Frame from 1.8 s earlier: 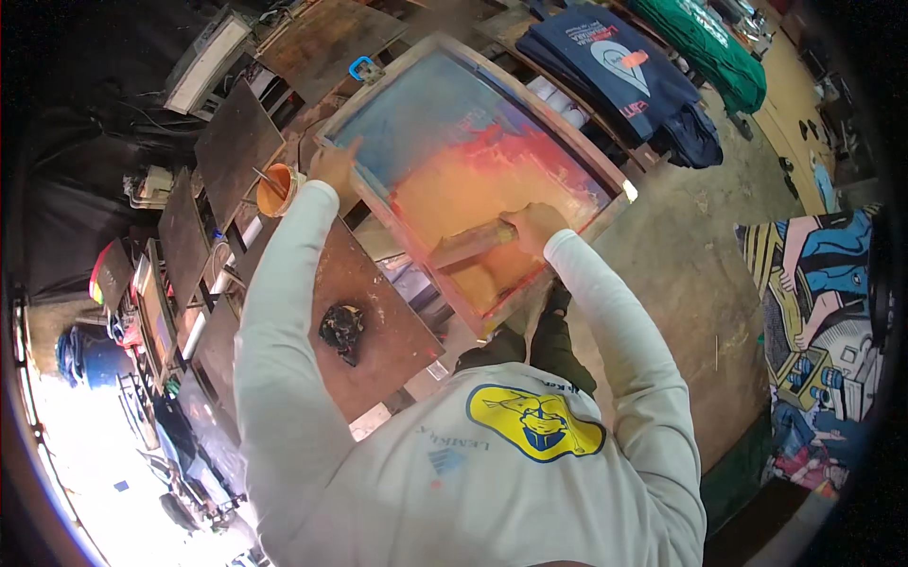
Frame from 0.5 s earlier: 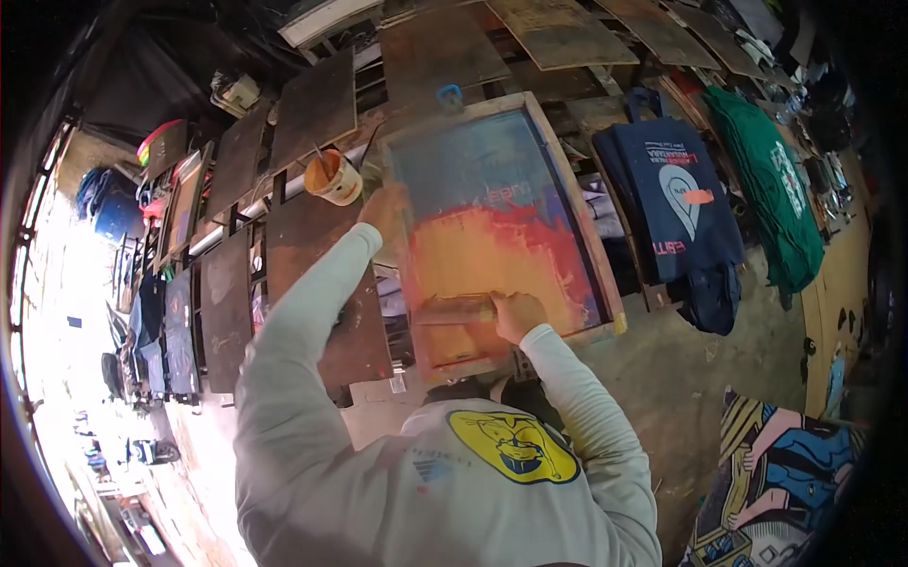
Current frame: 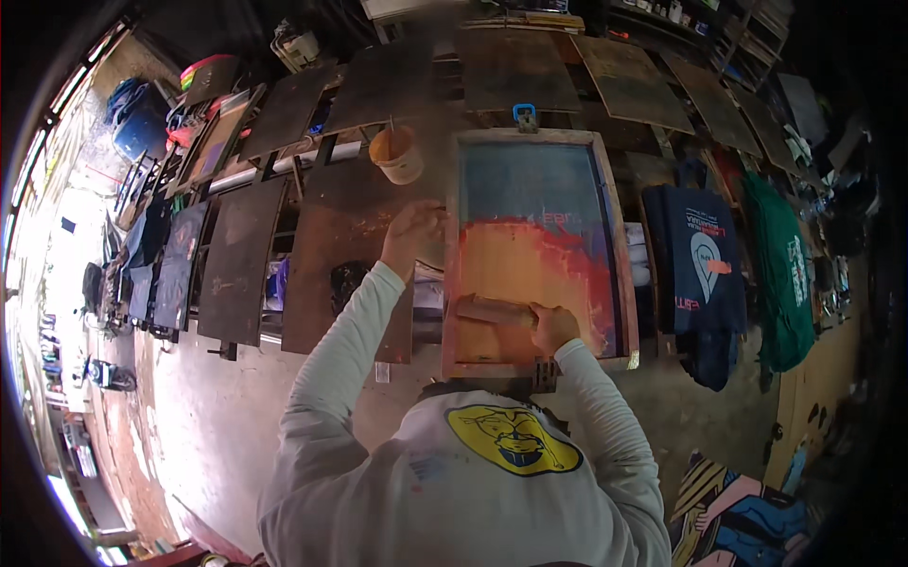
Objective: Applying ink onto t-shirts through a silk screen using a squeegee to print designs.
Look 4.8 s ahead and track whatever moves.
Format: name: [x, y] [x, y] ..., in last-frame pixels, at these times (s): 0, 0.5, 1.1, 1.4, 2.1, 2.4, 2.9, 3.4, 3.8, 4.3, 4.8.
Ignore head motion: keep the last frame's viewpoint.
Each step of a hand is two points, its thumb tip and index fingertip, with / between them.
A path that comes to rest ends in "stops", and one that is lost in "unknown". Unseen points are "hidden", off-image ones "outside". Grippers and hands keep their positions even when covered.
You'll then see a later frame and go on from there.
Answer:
wooden squeegee: [498, 310] [492, 311] [492, 314] [493, 310] [503, 303] [509, 268] [507, 252] [511, 282] [510, 222] [505, 292] [505, 294]
left hand: [433, 224]/[436, 205] [433, 226]/[443, 223] [454, 205]/[459, 209] [472, 258]/[474, 246] [477, 300]/[472, 269] [481, 274]/[476, 253] [491, 258]/[480, 230] [503, 293]/[490, 269] [506, 234]/[485, 219] [496, 300]/[480, 284] [499, 304]/[483, 282]
right hand: [537, 323]/[531, 307] [531, 327]/[528, 308] [529, 328]/[528, 315] [535, 325]/[533, 309] [534, 312]/[536, 299] [536, 278]/[537, 268] [531, 258]/[534, 250] [529, 292]/[539, 283] [534, 229]/[538, 223] [531, 294]/[535, 286] [530, 302]/[536, 290]

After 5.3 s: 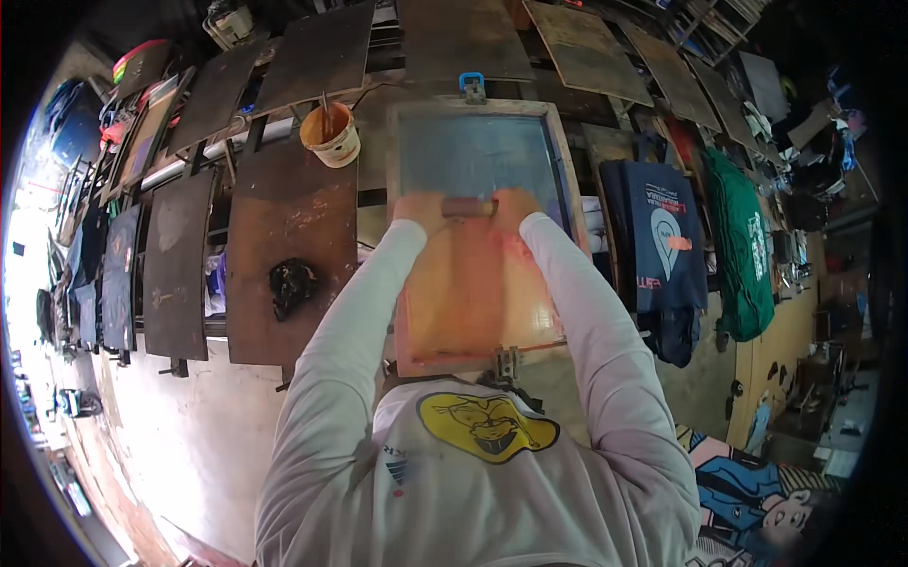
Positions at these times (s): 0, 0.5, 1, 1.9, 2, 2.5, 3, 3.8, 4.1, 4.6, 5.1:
wooden squeegee: [467, 207] [468, 317] [473, 211] [461, 209] [460, 224] [464, 322] [458, 233] [455, 245] [466, 313] [447, 215] [445, 193]
left hand: [459, 223]/[437, 206] [458, 326]/[438, 305] [458, 228]/[442, 210] [447, 224]/[430, 204] [447, 238]/[430, 216] [453, 338]/[432, 315] [446, 248]/[426, 226] [435, 261]/[421, 235] [446, 328]/[428, 306] [437, 233]/[415, 216] [433, 207]/[411, 195]
right hand: [491, 216]/[494, 208] [497, 319]/[501, 308] [500, 221]/[499, 213] [488, 215]/[491, 213] [488, 226]/[491, 225] [494, 324]/[498, 312] [494, 241]/[493, 228] [480, 247]/[483, 233] [496, 314]/[495, 296] [481, 227]/[481, 215] [473, 198]/[475, 193]

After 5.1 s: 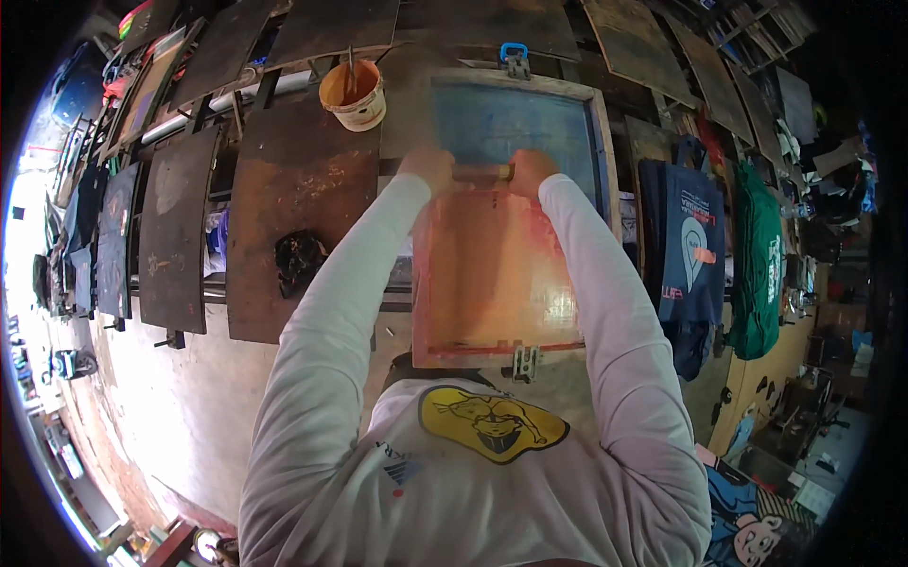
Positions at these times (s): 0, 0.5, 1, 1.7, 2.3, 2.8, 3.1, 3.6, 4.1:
wooden squeegee: [481, 173] [482, 229] [487, 291] [491, 225] [494, 273] [476, 197] [490, 226] [496, 244] [491, 162]
left hand: [468, 188]/[444, 171] [467, 243]/[445, 224] [471, 304]/[457, 283] [459, 229]/[451, 209] [470, 286]/[456, 258] [476, 222]/[448, 211] [476, 254]/[452, 223] [479, 259]/[468, 232] [486, 180]/[457, 160]
right hand: [510, 182]/[512, 177] [517, 239]/[513, 229] [522, 299]/[521, 287] [515, 227]/[520, 216] [523, 270]/[529, 267] [507, 177]/[495, 169] [523, 223]/[515, 206] [530, 247]/[533, 245] [510, 177]/[526, 168]

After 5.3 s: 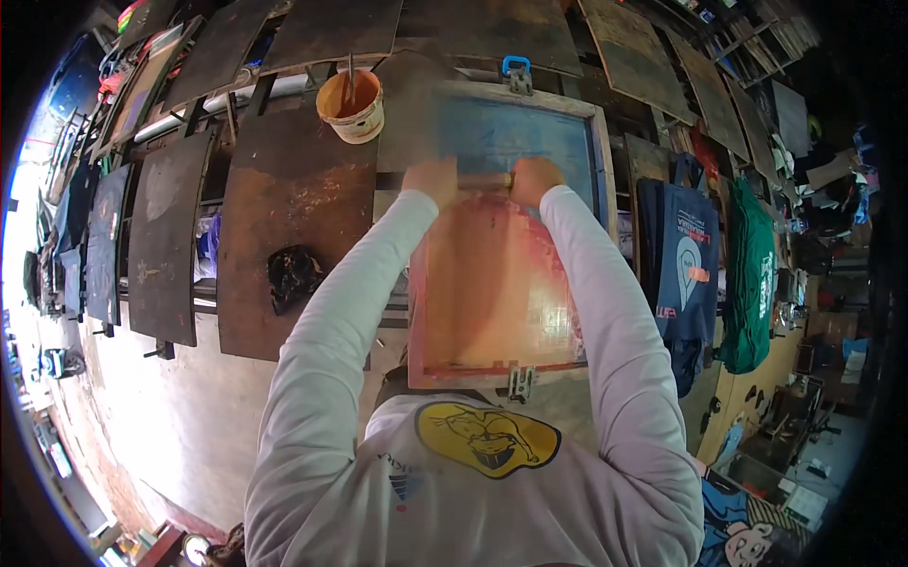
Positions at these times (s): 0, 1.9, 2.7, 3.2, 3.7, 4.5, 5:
wooden squeegee: [482, 181] [479, 344] [484, 274] [478, 343] [479, 301] [490, 260] [473, 342]
left hand: [474, 196]/[448, 170] [457, 352]/[446, 326] [471, 295]/[452, 267] [456, 355]/[447, 326] [472, 326]/[458, 290] [472, 272]/[458, 242] [451, 354]/[441, 329]
right hand: [514, 188]/[519, 186] [512, 349]/[516, 338] [518, 287]/[521, 274] [510, 354]/[515, 339] [494, 330]/[510, 297] [501, 279]/[522, 267] [498, 352]/[507, 336]

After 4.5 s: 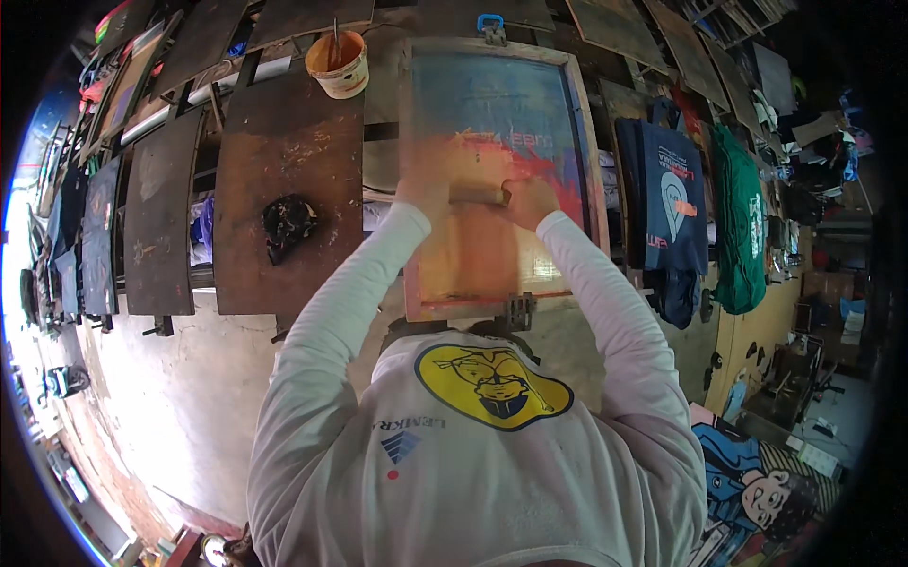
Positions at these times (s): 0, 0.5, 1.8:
wooden squeegee: [477, 193] [467, 275] [547, 229]
left hand: [460, 205]/[445, 178] [446, 289]/[434, 263] [525, 217]/[535, 199]
right hand: [489, 211]/[508, 199] [492, 285]/[500, 267] [533, 252]/[548, 268]

